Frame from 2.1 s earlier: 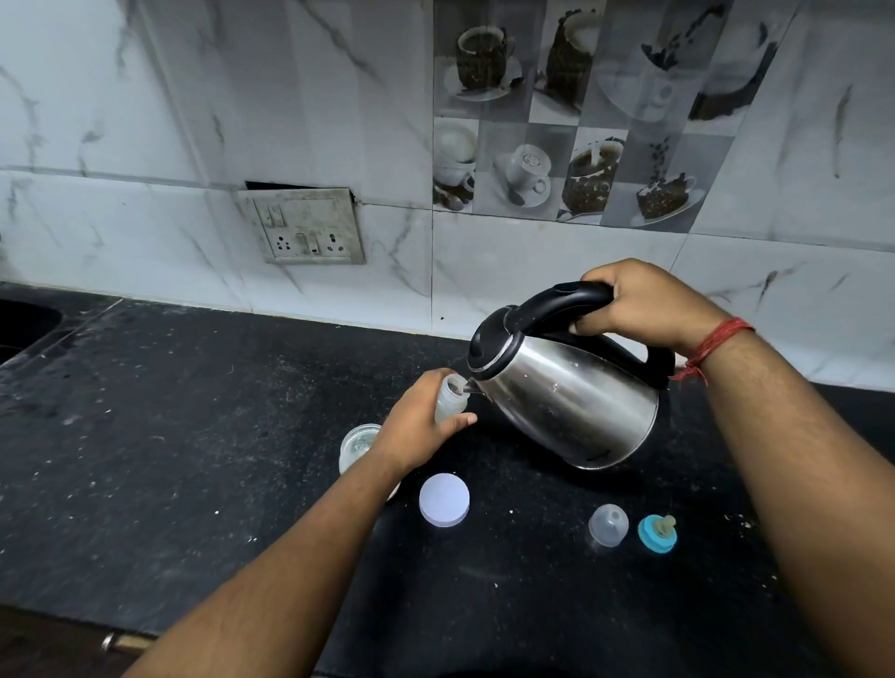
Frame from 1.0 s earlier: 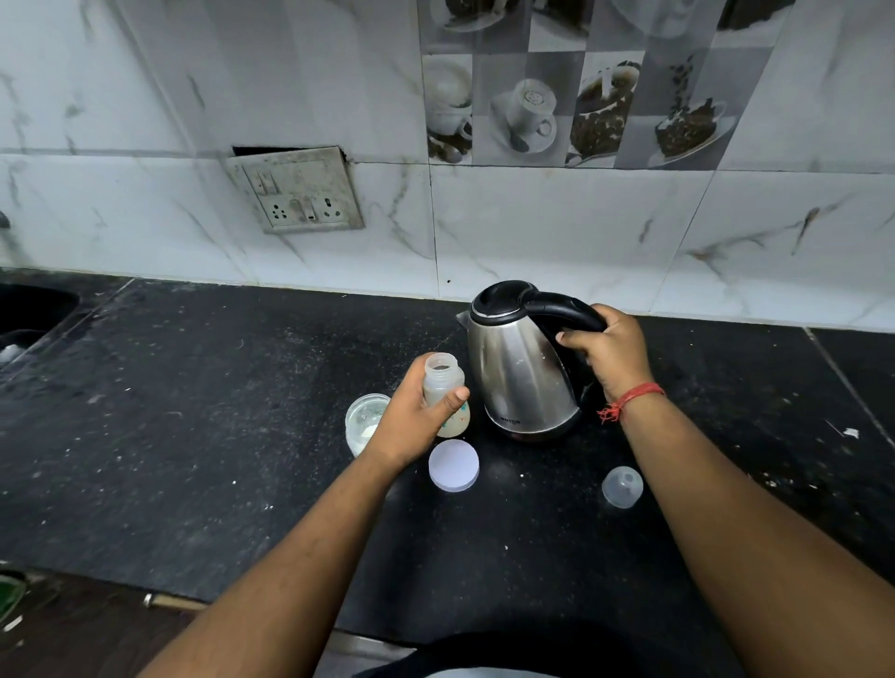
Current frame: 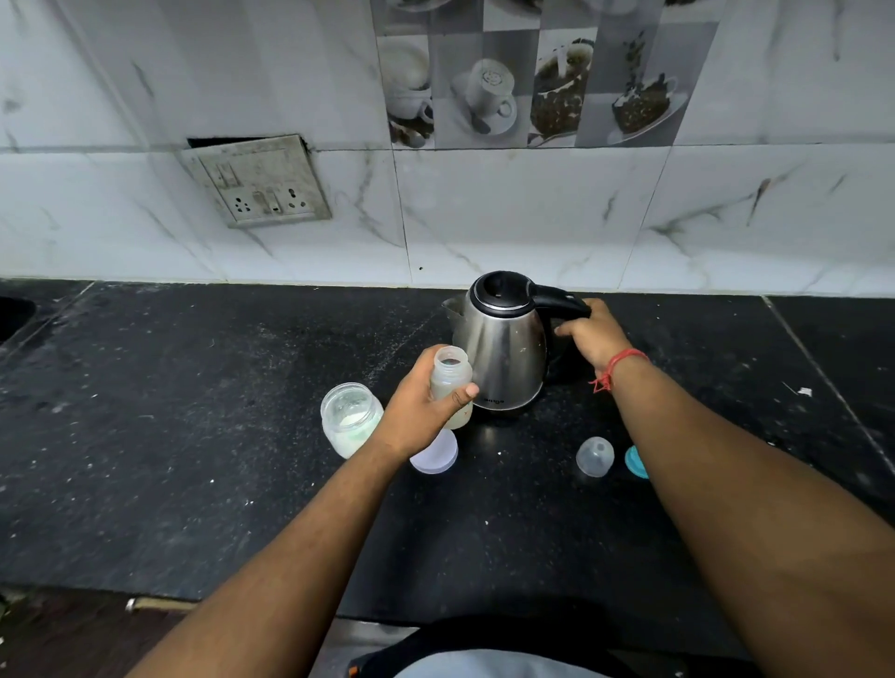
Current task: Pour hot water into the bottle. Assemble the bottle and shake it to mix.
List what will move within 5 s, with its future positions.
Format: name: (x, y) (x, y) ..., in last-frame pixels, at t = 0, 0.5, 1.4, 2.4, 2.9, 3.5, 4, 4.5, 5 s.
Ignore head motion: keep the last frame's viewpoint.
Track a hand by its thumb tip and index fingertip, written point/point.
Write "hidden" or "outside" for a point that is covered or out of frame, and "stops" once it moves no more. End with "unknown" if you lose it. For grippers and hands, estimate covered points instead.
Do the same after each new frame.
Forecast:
clear baby bottle: (452, 389) (480, 421) (526, 454) (488, 430) (440, 408) (436, 391) (450, 390) (455, 385) (478, 402)
blue bottle ring with nipple: (636, 461) (636, 461) (648, 461) (539, 377) (444, 372) (432, 349) (452, 350) (459, 347) (477, 351)
left hand: (478, 384)/(464, 356) (507, 422)/(498, 394) (554, 456)/(544, 422) (514, 443)/(502, 406) (469, 412)/(452, 376) (458, 392)/(447, 358) (475, 396)/(464, 353) (481, 390)/(469, 346) (498, 405)/(493, 368)
right hand: (557, 331)/(565, 308) (590, 379)/(606, 352) (630, 471)/(660, 431) (522, 389)/(531, 359) (447, 392)/(444, 356) (430, 376)/(461, 364) (442, 376)/(456, 342) (450, 377)/(470, 348) (465, 378)/(454, 348)

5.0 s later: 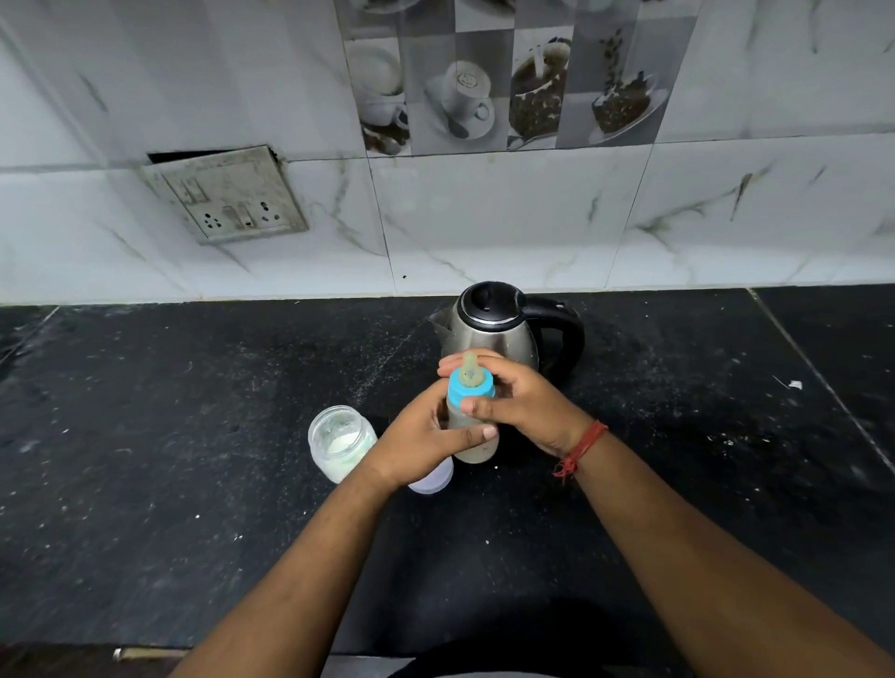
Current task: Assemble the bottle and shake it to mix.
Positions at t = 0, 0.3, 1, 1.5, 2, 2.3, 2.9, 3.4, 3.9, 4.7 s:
clear baby bottle: (473, 424) (463, 403) (465, 398) (470, 407) (468, 403) (464, 399) (478, 445) (496, 456) (480, 448) (453, 436)
blue bottle ring with nipple: (470, 383) (468, 365) (471, 361) (472, 367) (479, 364) (477, 356) (485, 418) (504, 430) (486, 421) (460, 415)
clear dome bottle cap: (596, 464) (596, 464) (596, 464) (596, 464) (596, 464) (596, 464) (594, 465) (593, 466) (548, 402) (463, 395)
left hand: (493, 426)/(486, 386) (486, 403)/(476, 365) (481, 396)/(478, 356) (487, 410)/(482, 367) (485, 403)/(484, 359) (478, 392)/(484, 347) (507, 450)/(487, 407) (521, 464)/(507, 427) (505, 455)/(488, 412) (486, 439)/(469, 404)
right hand: (458, 402)/(444, 369) (449, 377)/(454, 350) (444, 379)/(452, 346) (453, 385)/(451, 354) (443, 381)/(453, 360) (434, 363)/(456, 349) (545, 424)/(561, 404) (582, 483)/(594, 443) (540, 413)/(550, 379) (463, 414)/(452, 367)

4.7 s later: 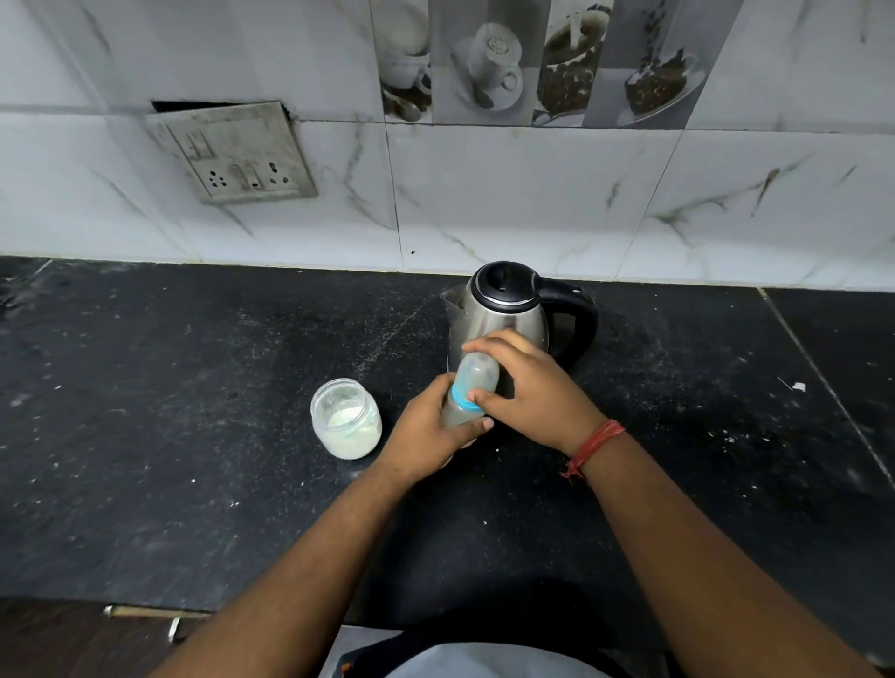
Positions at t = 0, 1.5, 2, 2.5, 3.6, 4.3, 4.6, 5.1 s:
clear baby bottle: (460, 417) (515, 397) (523, 395) (536, 389) (596, 333) (571, 343) (577, 329) (558, 350)
blue bottle ring with nipple: (468, 396) (522, 348) (536, 346) (567, 335) (662, 311) (633, 305) (642, 297) (601, 302)
clear dome bottle cap: (477, 375) (528, 323) (548, 327) (588, 324) (708, 313) (673, 301) (682, 294) (632, 288)
left hand: (494, 421)/(478, 385) (518, 368)/(528, 357) (476, 353)/(448, 305) (464, 352)/(429, 296) (452, 345)/(417, 288) (458, 331)/(427, 269) (463, 327)/(431, 263) (461, 305)/(428, 245)
right hand: (473, 394)/(464, 346) (500, 383)/(539, 286) (500, 386)/(543, 292) (534, 369)/(592, 286) (602, 313)/(692, 276) (581, 317)/(669, 264) (588, 304)/(673, 256) (564, 320)/(629, 254)

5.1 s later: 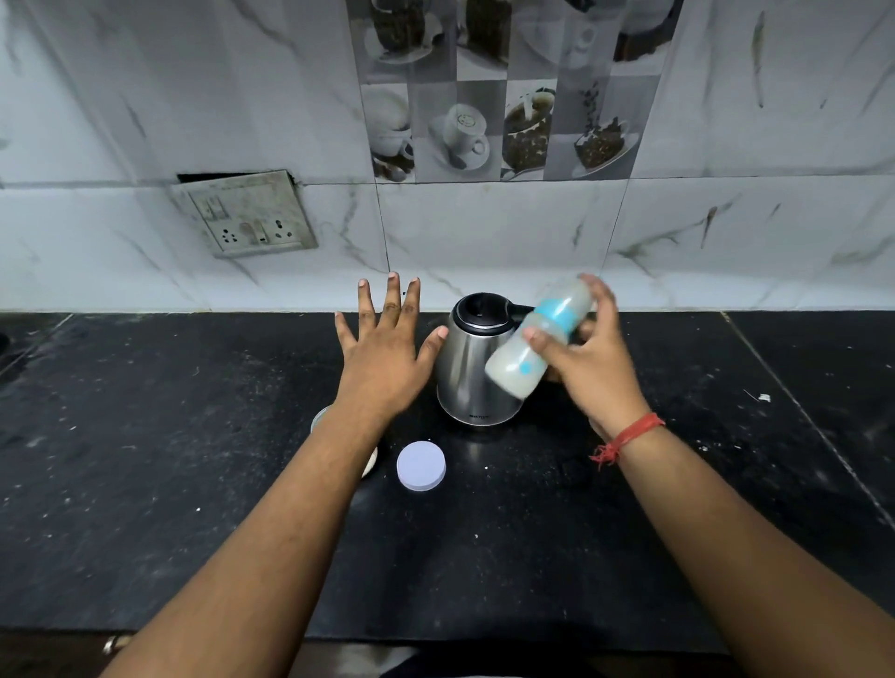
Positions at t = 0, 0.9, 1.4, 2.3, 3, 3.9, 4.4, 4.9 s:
clear baby bottle: (524, 359) (510, 369) (556, 301) (531, 322) (546, 307) (533, 320) (500, 356) (532, 323)
blue bottle ring with nipple: (557, 316) (533, 320) (608, 277) (571, 288) (595, 281) (572, 285) (522, 310) (575, 288)
clear dome bottle cap: (571, 298) (543, 298) (632, 269) (591, 274) (619, 270) (592, 270) (534, 289) (596, 273)
left hand: (440, 326)/(411, 278) (439, 317)/(408, 272) (437, 319)/(407, 275) (439, 318)/(413, 273) (440, 312)/(413, 269) stops
right hand: (526, 333)/(577, 276) (509, 343)/(550, 278) (566, 278)/(632, 252) (542, 294)/(599, 254) (556, 281)/(618, 250) (541, 292)/(604, 247) (501, 326)/(546, 264) (542, 300)/(608, 251)

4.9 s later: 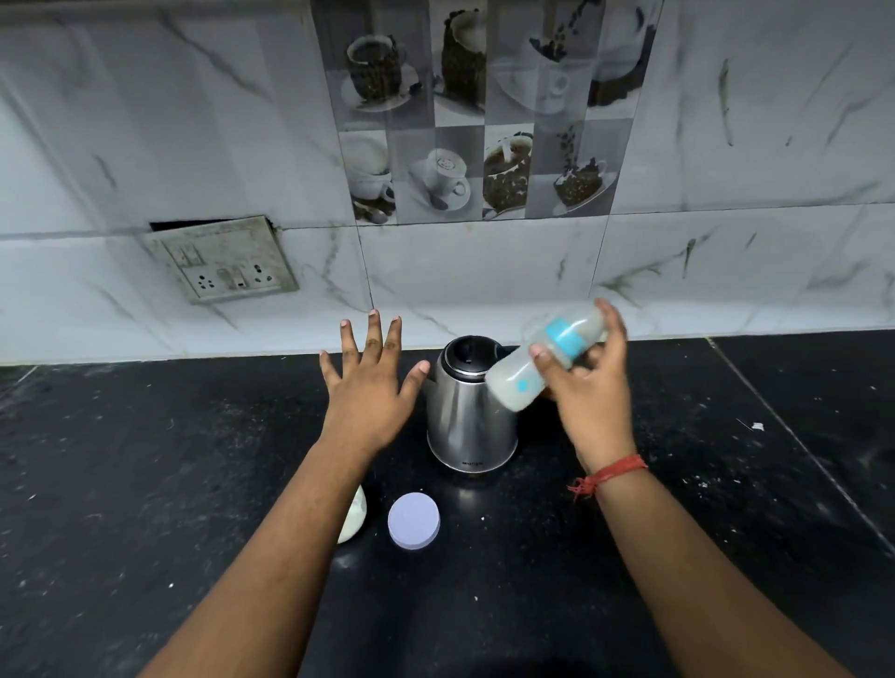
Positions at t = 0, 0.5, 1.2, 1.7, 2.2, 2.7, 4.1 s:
clear baby bottle: (524, 373) (480, 439) (495, 437) (531, 357) (494, 401) (536, 351) (520, 356)
blue bottle ring with nipple: (566, 337) (492, 390) (504, 388) (581, 331) (517, 354) (589, 328) (573, 329)
clear dome bottle cap: (587, 322) (498, 366) (509, 363) (606, 321) (529, 331) (614, 318) (598, 320)
right hand: (533, 350)/(597, 298) (473, 413)/(505, 337) (484, 412)/(508, 341) (544, 336)/(604, 304) (493, 373)/(531, 311) (555, 331)/(615, 303) (532, 339)/(594, 299)

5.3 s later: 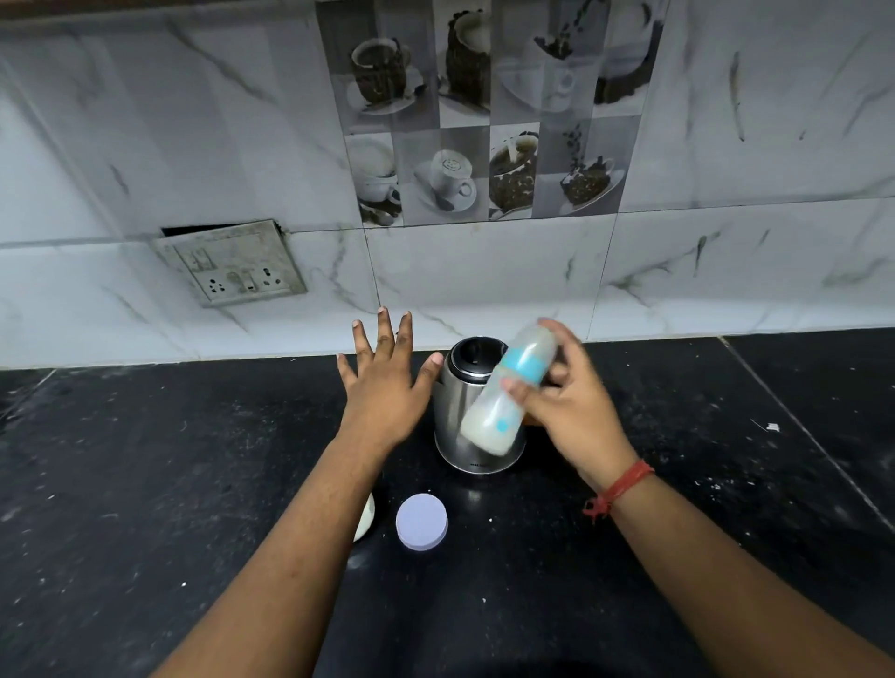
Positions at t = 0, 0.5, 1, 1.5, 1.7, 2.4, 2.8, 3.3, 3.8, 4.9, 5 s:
clear baby bottle: (499, 412) (542, 358) (514, 391) (540, 361) (515, 386) (528, 376) (564, 341) (500, 416) (535, 360) (559, 346) (505, 399)
blue bottle ring with nipple: (524, 365) (595, 332) (543, 344) (590, 338) (550, 343) (567, 336) (615, 313) (520, 369) (580, 324) (612, 325) (534, 355)
clear dome bottle cap: (537, 343) (620, 322) (556, 323) (614, 326) (565, 325) (586, 319) (639, 302) (529, 345) (601, 307) (638, 317) (548, 334)
right hand: (505, 384)/(539, 323) (559, 338)/(615, 303) (522, 361)/(560, 302) (551, 340)/(610, 307) (527, 356)/(570, 307) (542, 345)/(591, 300) (585, 316)/(646, 286) (503, 388)/(536, 320) (560, 334)/(607, 294) (578, 328)/(636, 299) (518, 370)/(556, 314)

